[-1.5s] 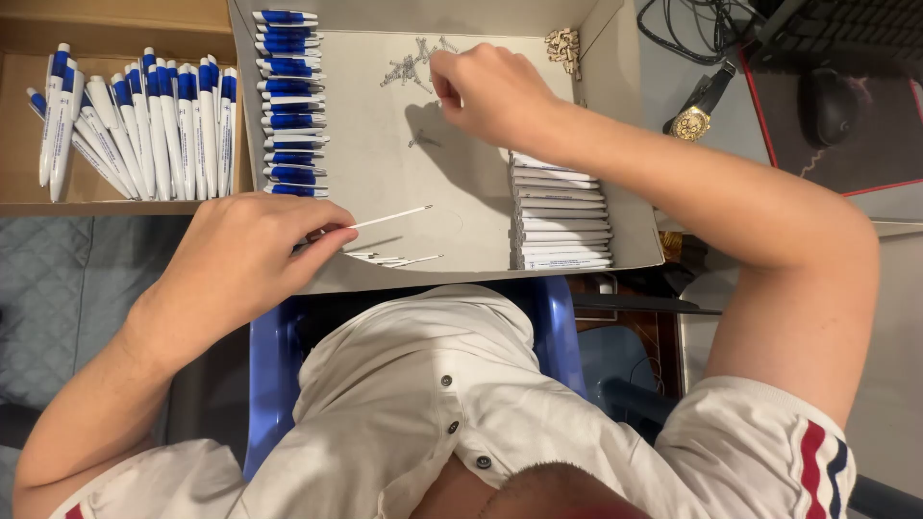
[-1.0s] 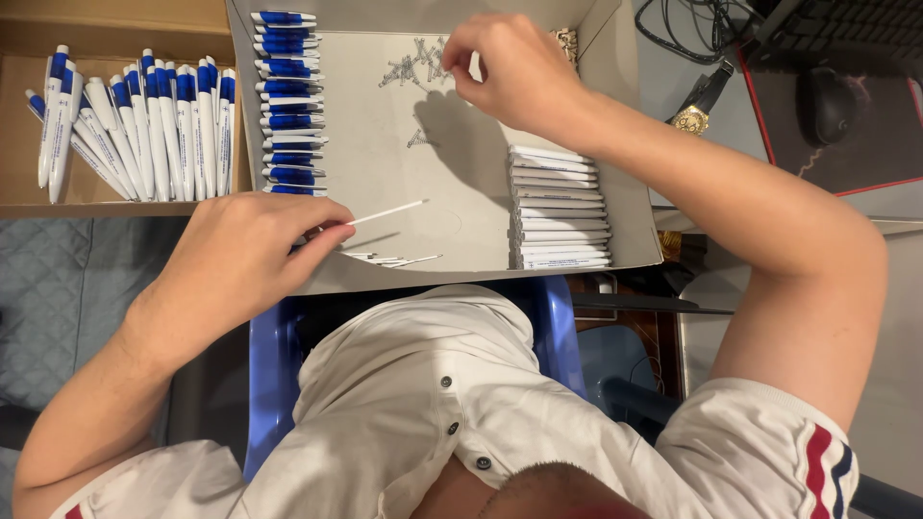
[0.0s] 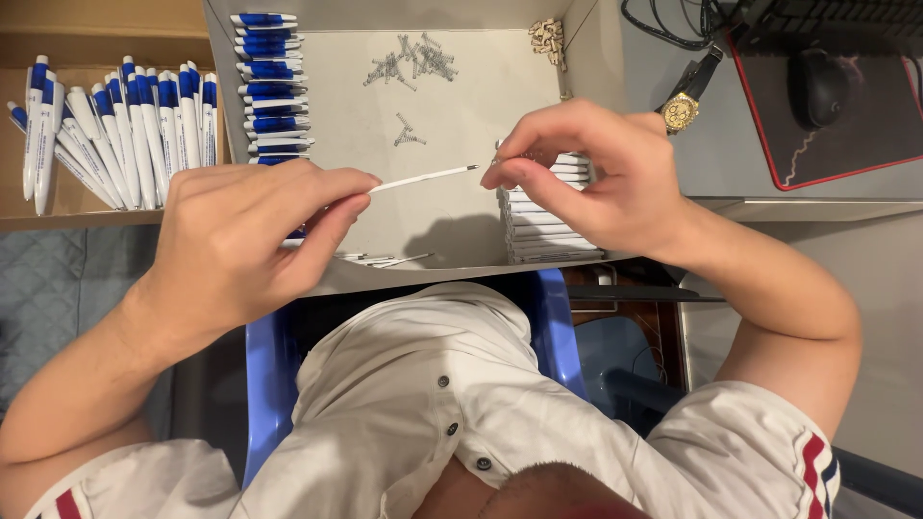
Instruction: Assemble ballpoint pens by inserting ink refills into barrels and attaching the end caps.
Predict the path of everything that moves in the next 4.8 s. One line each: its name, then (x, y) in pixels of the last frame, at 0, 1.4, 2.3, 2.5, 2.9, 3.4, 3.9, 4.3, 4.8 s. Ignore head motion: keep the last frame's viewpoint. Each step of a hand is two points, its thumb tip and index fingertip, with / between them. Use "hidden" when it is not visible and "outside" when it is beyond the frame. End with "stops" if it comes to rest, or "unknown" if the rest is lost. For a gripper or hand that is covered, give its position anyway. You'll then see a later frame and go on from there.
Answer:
thin white ink refill: (407, 180) (409, 228) (363, 228) (361, 227) (361, 221) (375, 217) (412, 211) (423, 211) hidden
small metal spring: (493, 163) (438, 225) (405, 219) (402, 218) (401, 213) (409, 211) (426, 210) hidden hidden
white pen barrel: hidden hidden (523, 144) (515, 145) (509, 119) (501, 192) (457, 210) (453, 213) (448, 225)
left hand: (360, 186)/(363, 188) (418, 224)/(409, 224) (376, 217)/(364, 222) (374, 216)/(363, 222) (369, 209)/(363, 216) (383, 203)/(380, 210) (399, 212)/(396, 207) (404, 215)/(404, 212) (429, 228)/(431, 216)
right hand: (506, 165)/(508, 151) (461, 240)/(450, 201) (532, 125)/(523, 130) (527, 140)/(527, 141) (532, 127)/(528, 116) (478, 173)/(445, 168) (464, 213)/(432, 198) (460, 220)/(427, 202) (456, 237)/(447, 223)

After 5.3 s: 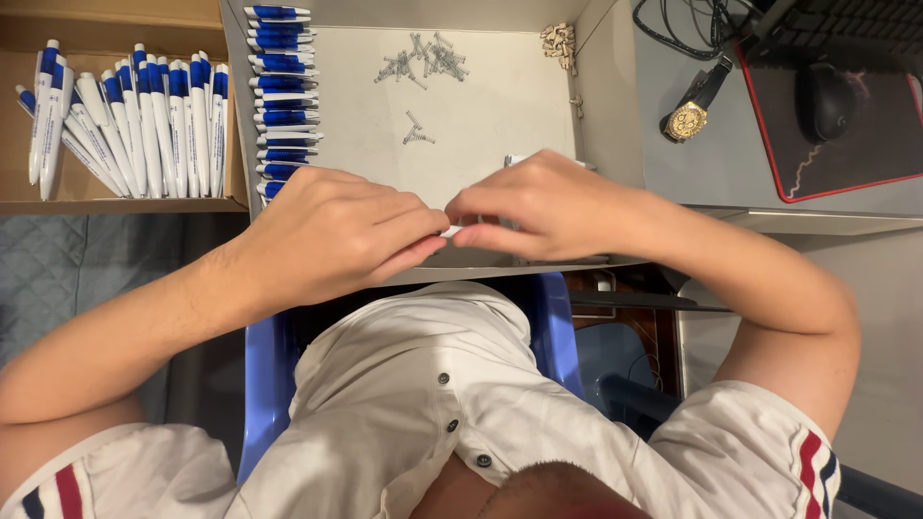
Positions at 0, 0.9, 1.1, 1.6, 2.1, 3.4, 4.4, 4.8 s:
white pen barrel: (451, 231) (440, 238) hidden hidden hidden (413, 223) (424, 228) (438, 213)
left hand: (440, 230)/(428, 226) (436, 226)/(412, 226) (434, 221)/(406, 230) (436, 219)/(407, 231) (438, 226)/(415, 229) (424, 230)/(425, 232) (427, 238)/(424, 237) (404, 227)/(393, 220)
right hand: (458, 241)/(462, 226) (594, 76)/(589, 85) (600, 80)/(597, 96) (596, 82)/(596, 98) (601, 71)/(582, 84) (449, 222)/(439, 229) (447, 226)/(445, 235) (446, 210)/(450, 211)

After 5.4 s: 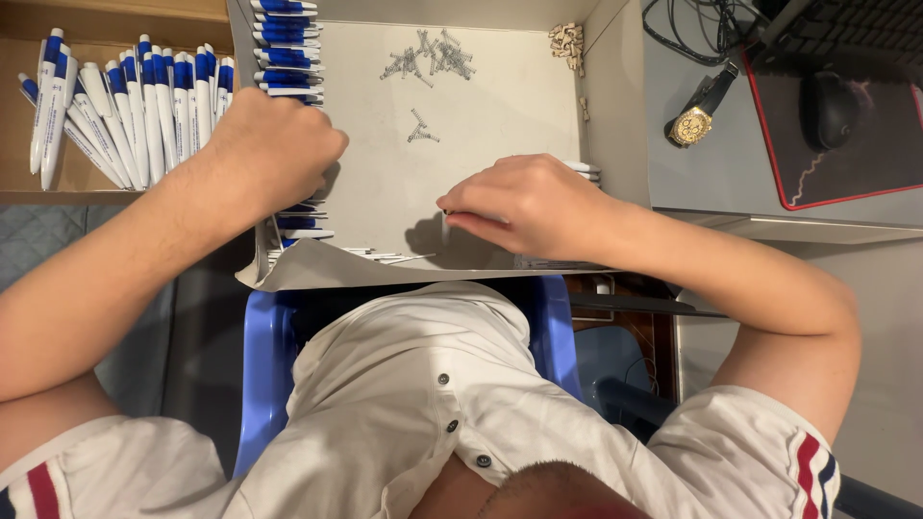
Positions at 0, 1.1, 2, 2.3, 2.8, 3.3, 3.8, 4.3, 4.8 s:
white pen barrel: (447, 212) (656, 434) (651, 471) (622, 475) hidden hidden hidden (502, 211) (497, 210)
blue pen cap with white clip: hidden hidden hidden hidden hidden (379, 160) (443, 207) stops
left hand: (292, 159)/(297, 167) (284, 169)/(290, 192) (293, 174)/(300, 189) (289, 171)/(300, 190) (307, 169)/(311, 182) (367, 183)/(391, 173) (446, 220)/(434, 204) (447, 230)/(457, 182) (446, 224)/(449, 195)
right hand: (452, 221)/(448, 209) (750, 470)/(684, 448) outside/(662, 508) (644, 456)/(616, 482) (548, 319)/(523, 352) (481, 214)/(463, 207) (472, 219)/(458, 202) (473, 200)/(466, 186) (469, 211)/(460, 196)

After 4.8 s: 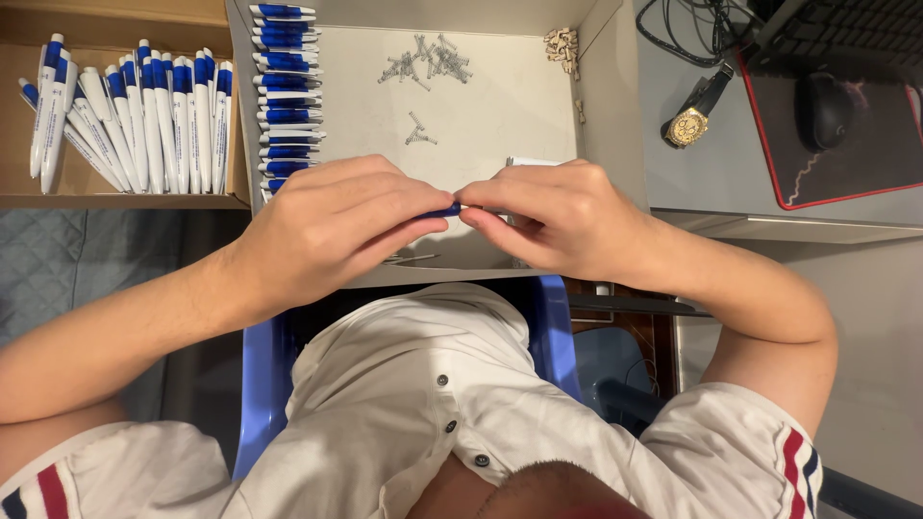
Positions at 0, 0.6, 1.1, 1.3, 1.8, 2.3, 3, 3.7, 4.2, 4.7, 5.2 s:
white pen barrel: (495, 215) (488, 214) (492, 217) (494, 218) (497, 223) (488, 210) (498, 236) (500, 240) (491, 244) (489, 253) (488, 240)
blue pen cap with white clip: (443, 212) (442, 217) (441, 216) (444, 223) (420, 214) (397, 206) (414, 246) (398, 247) (409, 264) (411, 266) hidden
left hand: (445, 229)/(447, 201) (447, 232)/(448, 208) (444, 230)/(448, 207) (445, 232)/(449, 216) (455, 240)/(454, 229) (411, 218)/(412, 195) (429, 251)/(448, 220) (461, 273)/(463, 224) (456, 257)/(465, 232) (452, 259)/(463, 244) (448, 249)/(449, 243)
right hand: (467, 216)/(459, 201) (470, 226)/(459, 209) (463, 230)/(466, 206) (462, 237)/(475, 201) (459, 238)/(495, 212) (504, 240)/(498, 185) (538, 228)/(519, 231) (543, 228)/(535, 251) (532, 229)/(541, 268) (531, 231)/(568, 276) (518, 253)/(512, 206)

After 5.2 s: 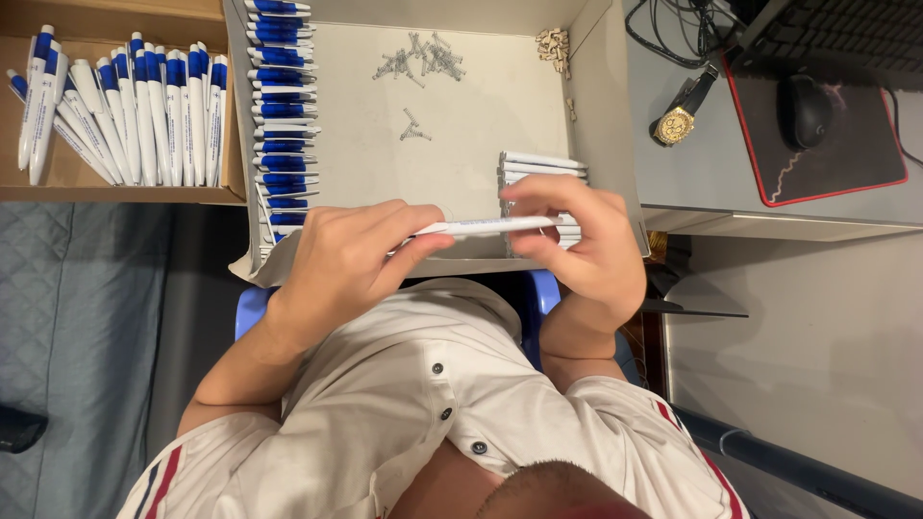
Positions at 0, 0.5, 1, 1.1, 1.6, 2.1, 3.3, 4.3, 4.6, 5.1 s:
left hand: (445, 233)/(446, 228) (432, 222)/(429, 227) (434, 227)/(443, 221) (445, 235)/(447, 222) (453, 239)/(462, 217) (444, 234)/(451, 222) (432, 225)/(431, 221) (439, 223)/(454, 208) stops
right hand: (514, 237)/(508, 192) (520, 215)/(508, 207) (523, 217)/(503, 216) (525, 213)/(507, 218) (537, 201)/(534, 248) (541, 200)/(500, 208) (512, 213)/(498, 225) (502, 219)/(499, 183) (506, 214)/(498, 197) (507, 212)/(488, 212)

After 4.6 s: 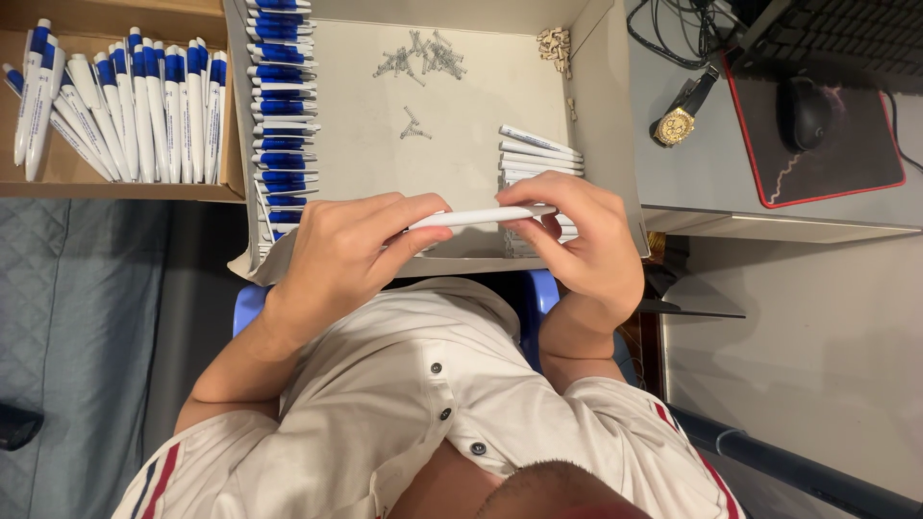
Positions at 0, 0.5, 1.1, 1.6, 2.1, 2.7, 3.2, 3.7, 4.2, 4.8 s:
white pen barrel: (480, 215) (481, 217) (485, 223) (488, 231) (490, 234) (499, 211) (495, 210) (497, 212) (502, 234) (501, 223)
left hand: (442, 224)/(456, 207) (442, 224)/(455, 208) (440, 227)/(452, 215) (435, 229)/(455, 221) (442, 236)/(460, 212) (415, 215)/(438, 191) (412, 210)/(434, 199) (422, 212)/(437, 201) (430, 230)/(442, 236) (426, 226)/(430, 209)
right hand: (507, 214)/(499, 197) (508, 212)/(490, 211) (501, 222)/(490, 229) (508, 227)/(511, 248) (531, 214)/(534, 264) (529, 214)/(508, 199) (517, 202)/(502, 204) (525, 216)/(507, 206) (555, 232)/(554, 265) (538, 228)/(527, 231)

